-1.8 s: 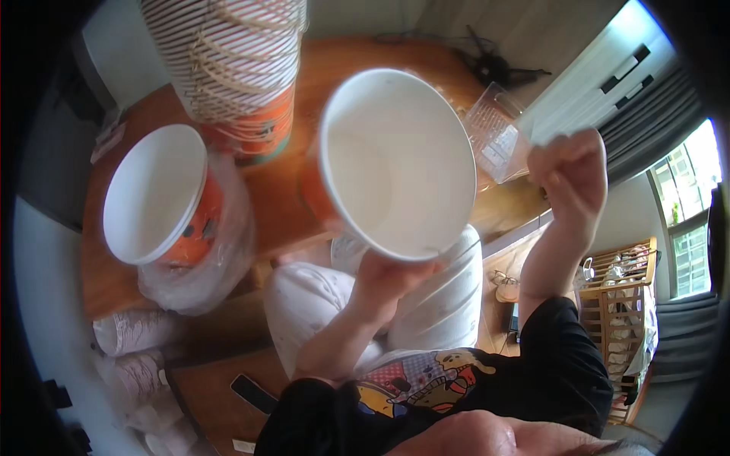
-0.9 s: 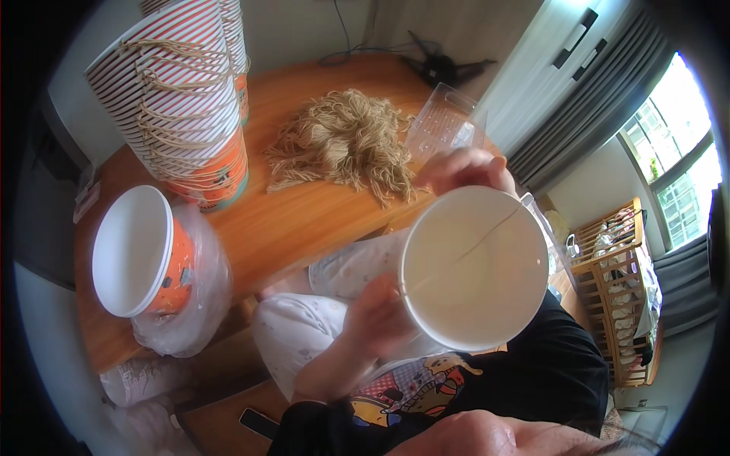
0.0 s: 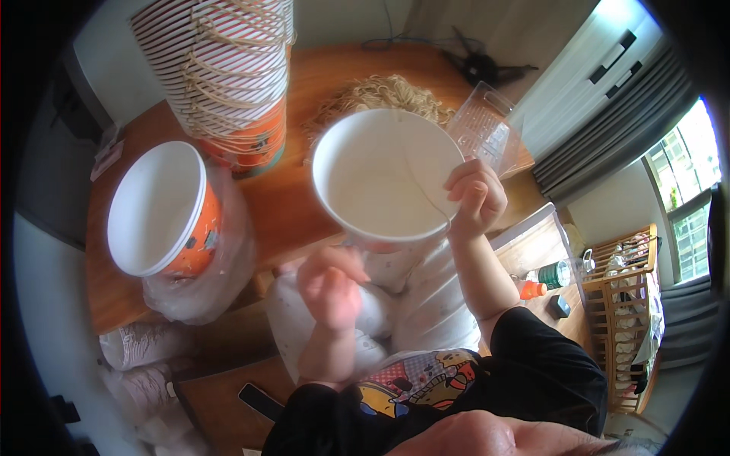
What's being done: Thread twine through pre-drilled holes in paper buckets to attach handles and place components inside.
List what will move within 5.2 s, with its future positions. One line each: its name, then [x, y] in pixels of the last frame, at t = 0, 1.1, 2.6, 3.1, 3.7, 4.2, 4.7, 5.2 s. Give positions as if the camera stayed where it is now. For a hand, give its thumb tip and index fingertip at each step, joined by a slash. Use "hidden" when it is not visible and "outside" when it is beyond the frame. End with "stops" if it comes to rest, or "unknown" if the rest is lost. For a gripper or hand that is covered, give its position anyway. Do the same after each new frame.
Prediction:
orange paper bucket with white interior: [388, 182] [372, 166] [372, 166] [372, 166] [372, 166] [372, 166] [372, 166] [365, 175]
strand of tan twine: [420, 188] [422, 202] [422, 204] [431, 194] [412, 185] [413, 185] [398, 177] [396, 188]
left hand: [329, 270]/[345, 281] [432, 287]/[432, 279] [353, 239]/[380, 251] [363, 240]/[383, 262] [388, 259]/[406, 248] [383, 269]/[391, 262] [343, 238]/[353, 248] [353, 244]/[363, 239]
right hand: [472, 183]/[451, 196] [425, 291]/[414, 277] [413, 281]/[413, 271] [417, 272]/[418, 264] [395, 251]/[413, 215] [386, 264]/[408, 225] [376, 224]/[358, 202] [386, 240]/[365, 216]

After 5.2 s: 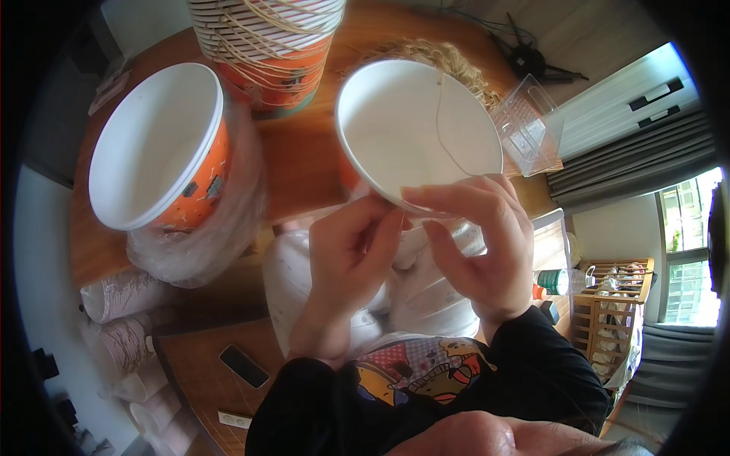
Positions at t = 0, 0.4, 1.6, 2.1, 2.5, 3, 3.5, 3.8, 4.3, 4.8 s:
strand of tan twine: [456, 163] [457, 156] [468, 150] [461, 159] [463, 161] [462, 160] [455, 163] [451, 163] [445, 165] [443, 165]
left hand: [390, 215]/[400, 211] [399, 212]/[401, 203] [391, 210]/[388, 197] [403, 215]/[399, 204] [407, 220]/[404, 202] [405, 221]/[397, 198] [408, 232]/[408, 203] [402, 224]/[401, 199] [389, 208]/[385, 198] [387, 209]/[386, 202]
right hand: [434, 220]/[427, 189] [423, 218]/[415, 177] [426, 204]/[443, 201] [415, 230]/[475, 221] [428, 224]/[461, 222] [426, 222]/[437, 202] [422, 237]/[421, 219] [417, 222]/[420, 205] [411, 209]/[425, 200] [407, 208]/[420, 193]

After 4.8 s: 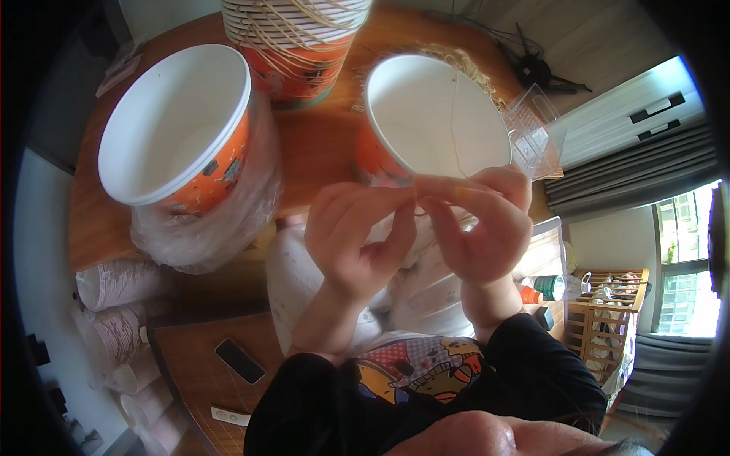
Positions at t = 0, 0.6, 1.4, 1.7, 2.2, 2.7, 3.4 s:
right hand: [422, 203]/[439, 186] [420, 211]/[447, 180] [430, 212]/[436, 192] [430, 207]/[433, 188] [428, 206]/[448, 195] [427, 204]/[457, 193] [436, 207]/[457, 195]

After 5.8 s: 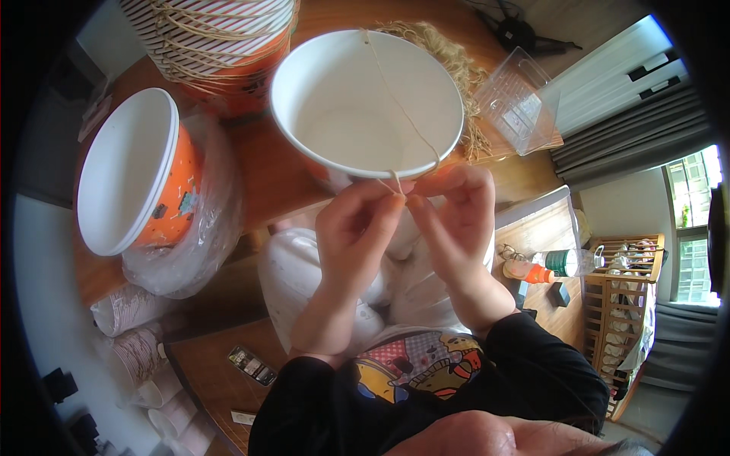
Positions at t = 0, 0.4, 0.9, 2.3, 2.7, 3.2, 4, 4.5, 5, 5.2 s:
left hand: [395, 198]/[396, 181] [391, 194]/[392, 179] [393, 200]/[390, 177] [395, 212]/[398, 203] [378, 207]/[402, 210] [385, 204]/[403, 201] [381, 199]/[389, 193] stops
right hand: [409, 201]/[441, 182] [407, 193]/[431, 175] [413, 195]/[433, 177] [395, 179]/[433, 166] [427, 212]/[455, 206] [413, 220]/[423, 216] [414, 210]/[458, 200] [407, 214]/[451, 196] [406, 206]/[459, 203] [407, 207]/[461, 204]

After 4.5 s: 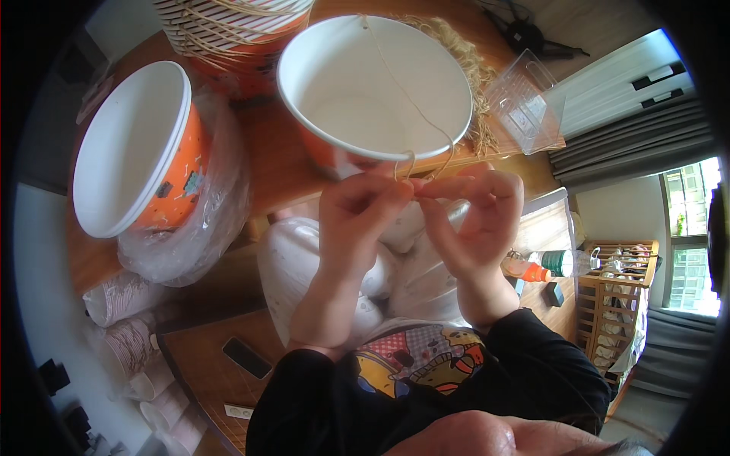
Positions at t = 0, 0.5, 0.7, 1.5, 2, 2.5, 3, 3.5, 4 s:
orange paper bucket with white interior: [373, 97] [373, 97] [373, 97] [373, 97] [373, 97] [368, 88] [362, 81] [348, 84] [343, 89]
strand of tan twine: [437, 128] [438, 129] [438, 128] [431, 139] [428, 144] [414, 151] [405, 138] [397, 134] [383, 137]
left hand: [396, 188]/[404, 187] [400, 189]/[407, 183] [400, 187]/[409, 185] [405, 210]/[410, 194] [403, 207]/[399, 201] [368, 164]/[387, 166] [346, 152]/[382, 165] [338, 159]/[358, 158] [304, 180]/[337, 176]
right hand: [421, 204]/[467, 188] [419, 197]/[474, 196] [419, 198]/[476, 197] [423, 207]/[470, 210] [424, 213]/[477, 218] [419, 234]/[469, 244] [414, 217]/[430, 205] [401, 199]/[411, 183] [400, 203]/[411, 190]

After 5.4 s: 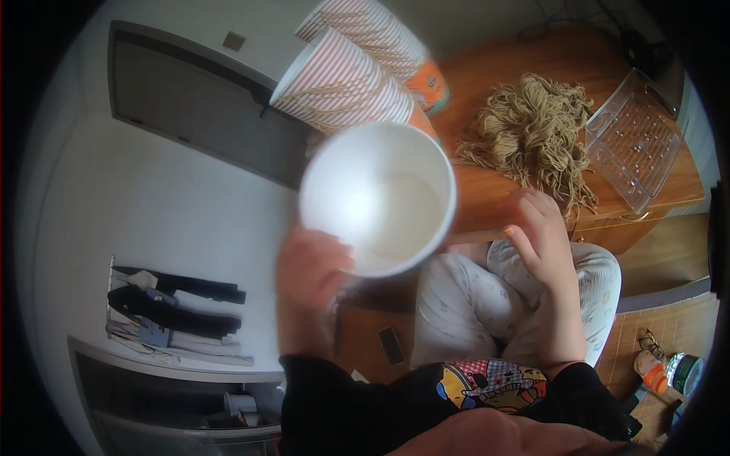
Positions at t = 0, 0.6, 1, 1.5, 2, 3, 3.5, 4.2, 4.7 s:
orange paper bucket with white interior: [378, 199] [263, 3] [281, 42] [276, 14] [299, 57] [317, 64] [311, 69] stops
strand of tan twine: hidden [281, 41] [275, 60] [286, 38] [294, 76] hidden hidden hidden hidden
left hand: [347, 262]/[343, 258] [244, 36]/[236, 30] [243, 53]/[236, 53] [244, 32]/[235, 29] [259, 79]/[263, 81] [285, 76]/[300, 78] [302, 57]/[280, 47] [314, 137]/[277, 111] [337, 220]/[337, 214]
right hand: [502, 231]/[512, 211] [496, 235]/[511, 226] [494, 231]/[509, 223] [491, 233]/[504, 223] [489, 237]/[501, 226] [483, 236]/[495, 230] [486, 237]/[495, 230] [497, 248]/[509, 241] [466, 266]/[478, 258]

